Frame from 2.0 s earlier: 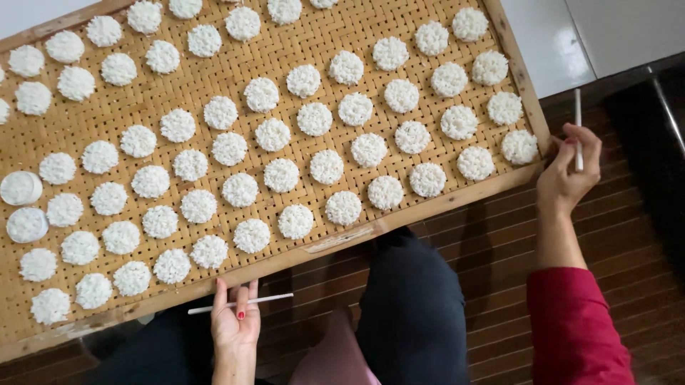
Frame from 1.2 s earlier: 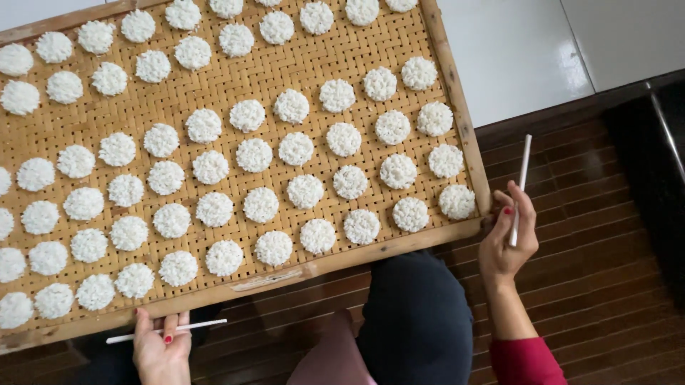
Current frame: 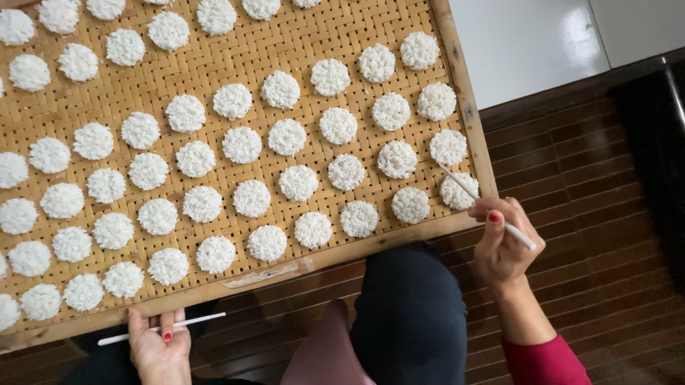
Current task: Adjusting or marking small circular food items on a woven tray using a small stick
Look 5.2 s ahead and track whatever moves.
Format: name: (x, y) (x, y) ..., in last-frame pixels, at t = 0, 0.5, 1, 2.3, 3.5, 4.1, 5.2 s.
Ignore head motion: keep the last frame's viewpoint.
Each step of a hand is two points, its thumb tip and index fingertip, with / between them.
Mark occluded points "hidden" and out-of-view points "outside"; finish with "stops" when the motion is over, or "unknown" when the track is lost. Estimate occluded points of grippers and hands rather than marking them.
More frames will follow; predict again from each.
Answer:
woven bamboo tray with rice cakes: (134, 132) (133, 132) (133, 135) (132, 130) (55, 113) stops
white chopstick: (162, 328) (163, 328) (166, 327) (174, 319) (212, 304) (127, 278) (133, 276)
white chopstick: (487, 205) (498, 199) (489, 171) (501, 225) (422, 64) (419, 69) (422, 60)
left hand: (127, 310)/(140, 301) (129, 311)/(142, 300) (129, 311)/(144, 303) (135, 306)/(149, 298) (184, 293)/(204, 271) (92, 272)/(138, 234) (104, 268)/(146, 233)
right hand: (496, 208)/(479, 204) (506, 198)/(488, 193) (495, 175)/(483, 166) (522, 225)/(501, 220) (430, 53)/(424, 57) (422, 61)/(418, 65) (428, 48)/(425, 51)

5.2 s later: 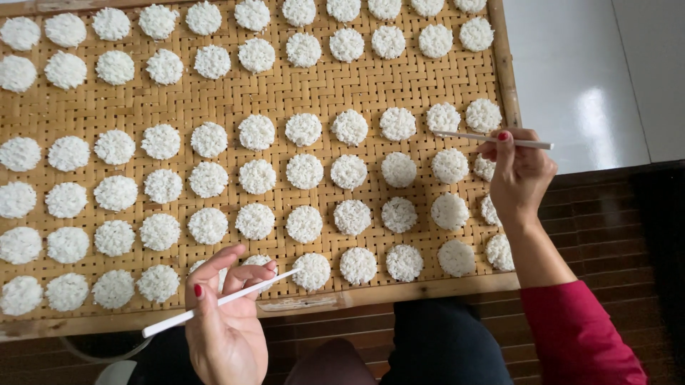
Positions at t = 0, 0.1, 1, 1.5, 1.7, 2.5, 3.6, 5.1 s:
white chopstick: (492, 139) (494, 141) (463, 143) (461, 148) (467, 149) (464, 147) (434, 124) (433, 124)
right hand: (500, 131)/(496, 133) (500, 134)/(493, 137) (467, 138)/(464, 136) (466, 142)/(460, 144) (472, 144)/(468, 145) (470, 137)/(462, 143) (439, 116)/(433, 121) (433, 117)/(427, 118)

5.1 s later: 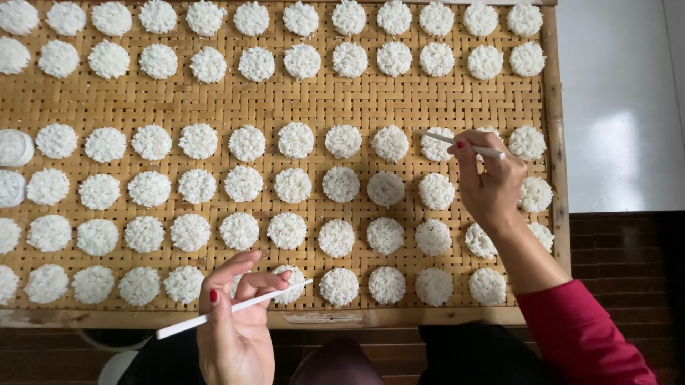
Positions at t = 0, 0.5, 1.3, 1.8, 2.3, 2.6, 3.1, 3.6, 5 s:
white chopstick: (234, 308) (237, 307) (233, 307) (235, 305) (245, 296) (242, 294) stops
white chopstick: (463, 144) (454, 165) (476, 142) (453, 154) (587, 140) (591, 138) (609, 155) (603, 155) (612, 158)
left hand: (217, 294)/(251, 266) (217, 294)/(254, 264) (217, 294)/(250, 268) (218, 292)/(247, 265) (216, 285)/(242, 260) (214, 284)/(241, 257) (218, 276)/(242, 254) stops
right hand: (464, 138)/(458, 138) (458, 154)/(451, 161) (479, 134)/(474, 135) (451, 149)/(447, 148) (603, 130)/(591, 137) (606, 126)/(594, 136) (625, 138)/(607, 154) (622, 142)/(605, 153) (626, 151)/(615, 158)

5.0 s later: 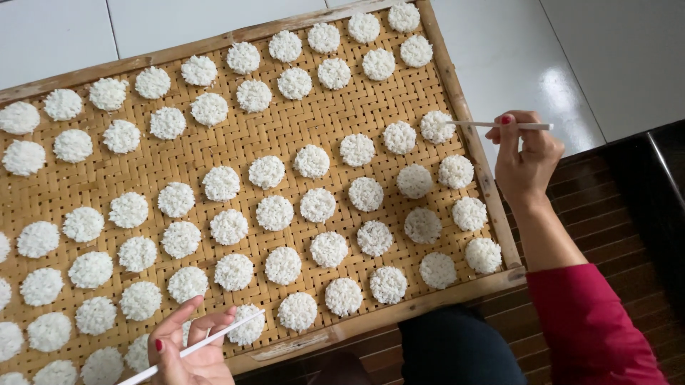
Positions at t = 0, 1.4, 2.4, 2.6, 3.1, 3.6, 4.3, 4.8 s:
white chopstick: (190, 350) (186, 354) (188, 352) (188, 352) (185, 354) (183, 355) (182, 363) (181, 365)
white chopstick: (499, 124) (454, 58) (455, 39) (456, 34) (422, 49) (386, 53) (357, 62) (362, 56)
left hand: (161, 344)/(188, 313) (148, 352)/(173, 321) (146, 352)/(171, 321) (141, 353)/(172, 319) (141, 354)/(169, 321) (142, 354)/(170, 323) (137, 366)/(166, 331) (136, 368)/(163, 336)
right hand: (507, 114)/(501, 123) (455, 62)/(450, 53) (456, 39)/(452, 33) (453, 33)/(450, 25) (429, 46)/(419, 45) (388, 54)/(378, 46) (357, 64)/(350, 56) (365, 58)/(355, 50)

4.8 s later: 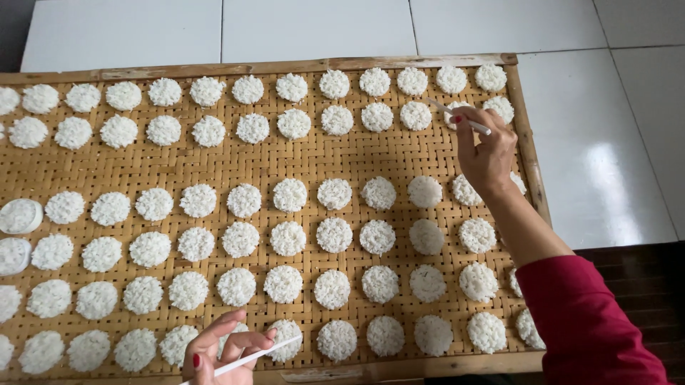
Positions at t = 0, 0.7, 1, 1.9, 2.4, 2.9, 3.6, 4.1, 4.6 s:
white chopstick: (236, 364) (233, 367) (233, 368) (230, 378) (231, 381) (230, 383) outside outside outside
white chopstick: (461, 117) (432, 119) (436, 113) (408, 108) (407, 107) (401, 103) (393, 111) (387, 116) (377, 128)
left hand: (198, 354)/(227, 329) (199, 356)/(228, 329) (199, 358)/(227, 331) (189, 371)/(221, 340) (189, 376)/(221, 342) (187, 381)/(218, 345) (190, 379)/(219, 343) (188, 384)/(217, 348) outside/(214, 350)
right hand: (464, 119)/(456, 111) (437, 123)/(429, 118) (440, 116)/(432, 110) (407, 105)/(396, 100) (404, 103)/(395, 101) (410, 104)/(398, 97) (397, 108)/(388, 107) (392, 111)/(384, 111) (381, 122)/(376, 123)

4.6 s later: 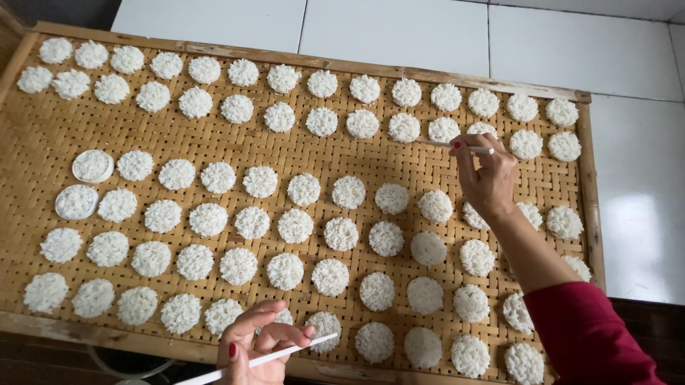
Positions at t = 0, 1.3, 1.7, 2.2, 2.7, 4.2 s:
white chopstick: (263, 358) (333, 375) (341, 376) hidden hidden hidden
white chopstick: (456, 145) (424, 113) (406, 111) (424, 110) stops
left hand: (237, 344)/(266, 317) (266, 383)/(268, 367) outside/(273, 370) outside/(278, 369) outside/(279, 368) outside/(285, 370)
right hand: (462, 140)/(455, 140) (432, 108)/(420, 108) (411, 113)/(404, 106) (434, 103)/(425, 105) (433, 107)/(423, 109) (429, 106)/(421, 107)

